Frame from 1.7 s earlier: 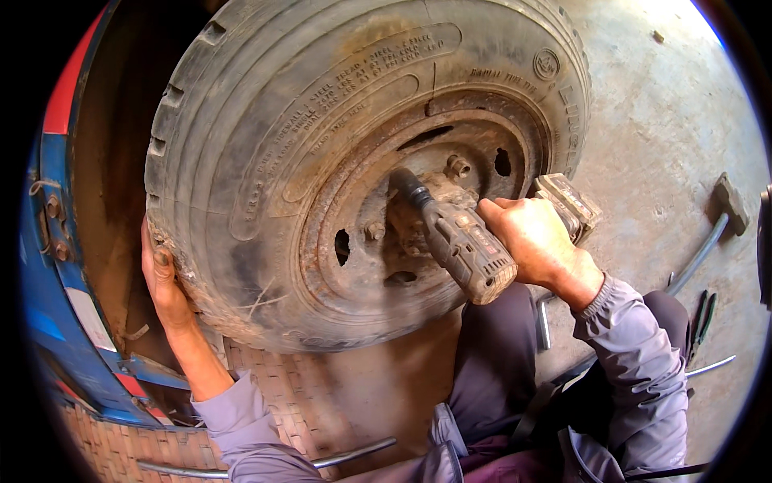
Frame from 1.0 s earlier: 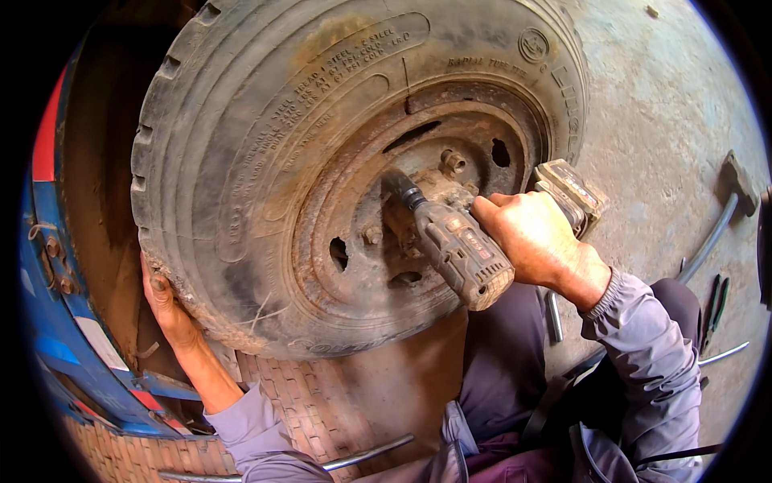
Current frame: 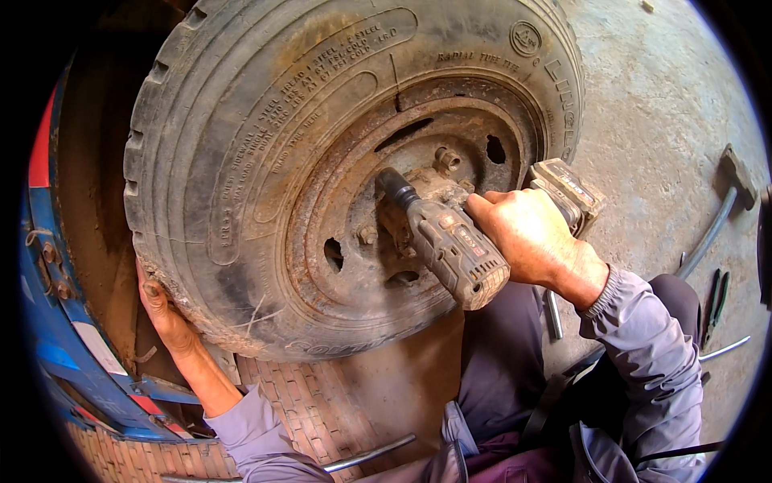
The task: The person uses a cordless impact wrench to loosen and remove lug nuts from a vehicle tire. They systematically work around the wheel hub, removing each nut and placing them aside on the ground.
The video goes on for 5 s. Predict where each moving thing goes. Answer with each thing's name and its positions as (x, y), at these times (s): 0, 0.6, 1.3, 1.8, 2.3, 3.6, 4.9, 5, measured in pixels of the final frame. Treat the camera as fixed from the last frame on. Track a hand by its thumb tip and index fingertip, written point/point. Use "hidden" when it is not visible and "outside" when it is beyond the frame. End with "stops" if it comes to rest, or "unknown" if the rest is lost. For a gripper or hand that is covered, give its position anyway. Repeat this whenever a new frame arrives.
cordless impact wrench: (460, 248) (458, 247) (465, 241) (468, 231) stops

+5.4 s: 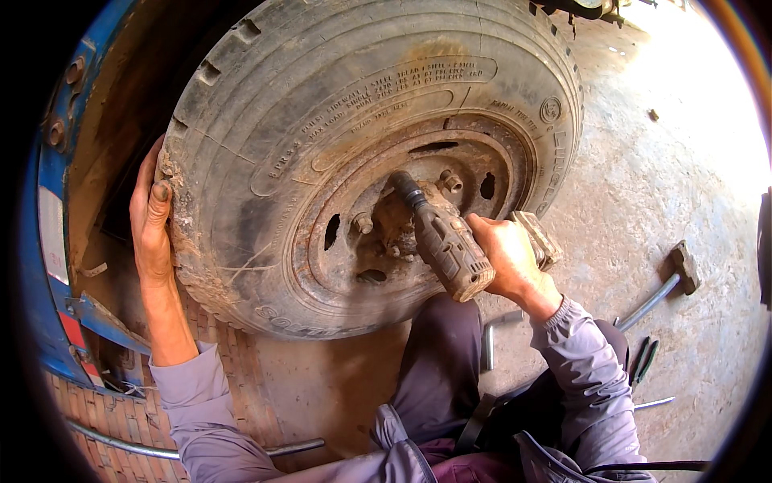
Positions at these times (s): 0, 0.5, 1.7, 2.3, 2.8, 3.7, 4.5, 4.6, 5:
cordless impact wrench: (455, 246) (456, 247) (456, 248) (459, 244) (463, 241) (475, 237) (468, 248) (469, 250) (512, 251)
right hand: (458, 256)/(472, 236) (459, 255)/(475, 238) (459, 256)/(474, 237) (461, 256)/(477, 235) (460, 265)/(473, 230) (467, 253)/(478, 221) (455, 265)/(442, 233) (456, 267)/(442, 235) (490, 268)/(487, 253)

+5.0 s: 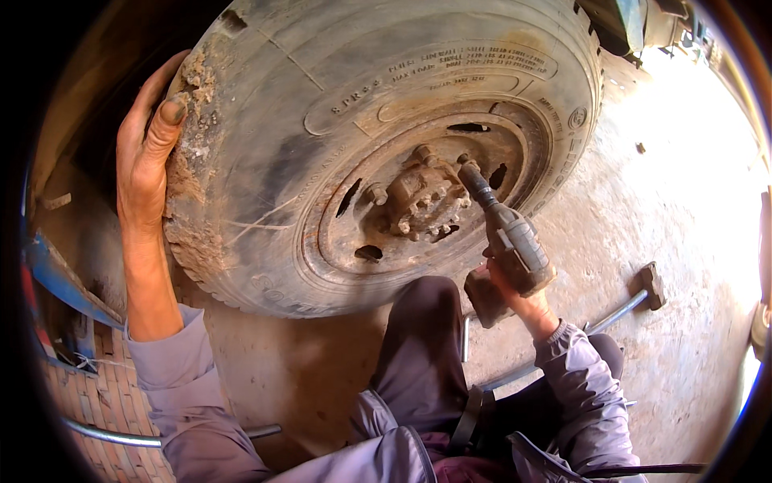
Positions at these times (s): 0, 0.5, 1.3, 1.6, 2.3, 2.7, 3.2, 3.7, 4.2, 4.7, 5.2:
right hand: (490, 259)/(490, 243) (501, 252)/(500, 220) (490, 245)/(501, 222) (496, 246)/(506, 224) (497, 246)/(503, 224) (493, 248)/(499, 221) (491, 244)/(492, 210) (491, 247)/(488, 216) (499, 247)/(506, 232) (506, 246)/(510, 227) (501, 249)/(502, 219)

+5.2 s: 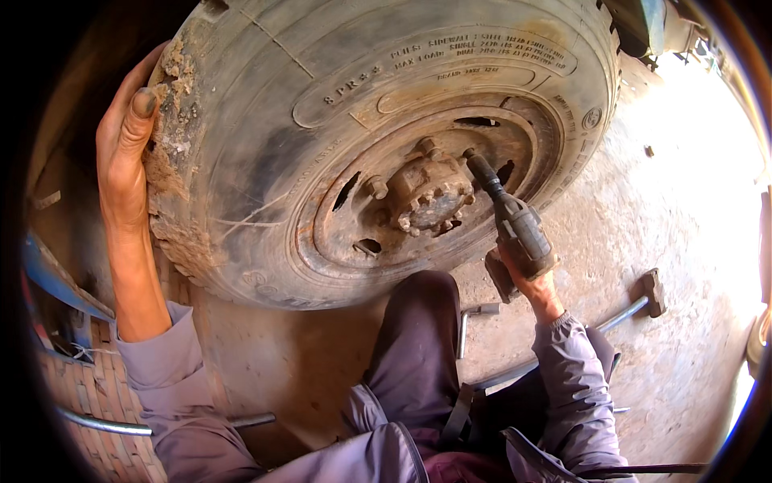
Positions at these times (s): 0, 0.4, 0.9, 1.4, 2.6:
cordless impact wrench: (522, 234) (520, 233) (515, 232) (513, 230) (504, 234)
right hand: (505, 247)/(507, 216) (501, 237)/(506, 211) (499, 236)/(498, 206) (498, 233)/(509, 221) (498, 239)/(514, 230)

